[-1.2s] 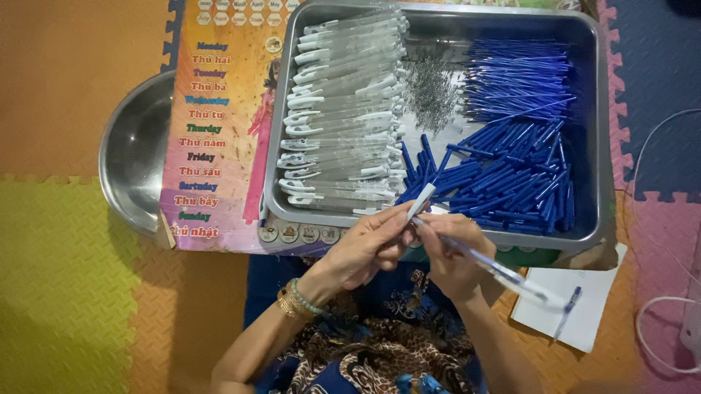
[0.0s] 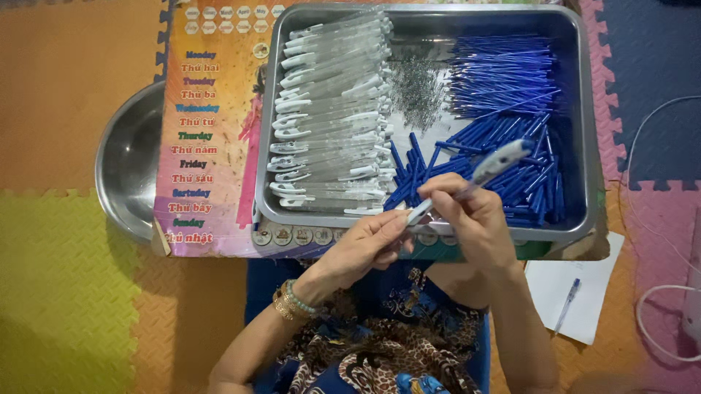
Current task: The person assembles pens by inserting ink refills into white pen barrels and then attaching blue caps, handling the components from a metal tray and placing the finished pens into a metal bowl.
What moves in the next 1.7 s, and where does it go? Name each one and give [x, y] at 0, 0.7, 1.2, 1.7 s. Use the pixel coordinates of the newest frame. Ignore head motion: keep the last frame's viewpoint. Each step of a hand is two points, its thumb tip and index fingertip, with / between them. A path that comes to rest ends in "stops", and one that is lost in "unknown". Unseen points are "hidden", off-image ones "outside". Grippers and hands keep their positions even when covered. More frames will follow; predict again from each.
clear pen with white clip and blue insert: [478, 182] [542, 205] [503, 228] [490, 231]
left hand: [403, 217]/[425, 210] [394, 201]/[416, 212] [393, 206]/[407, 212] [395, 203]/[414, 204]
right hand: [433, 196]/[419, 198] [505, 207]/[459, 216] [423, 221]/[428, 216] [413, 214]/[422, 210]

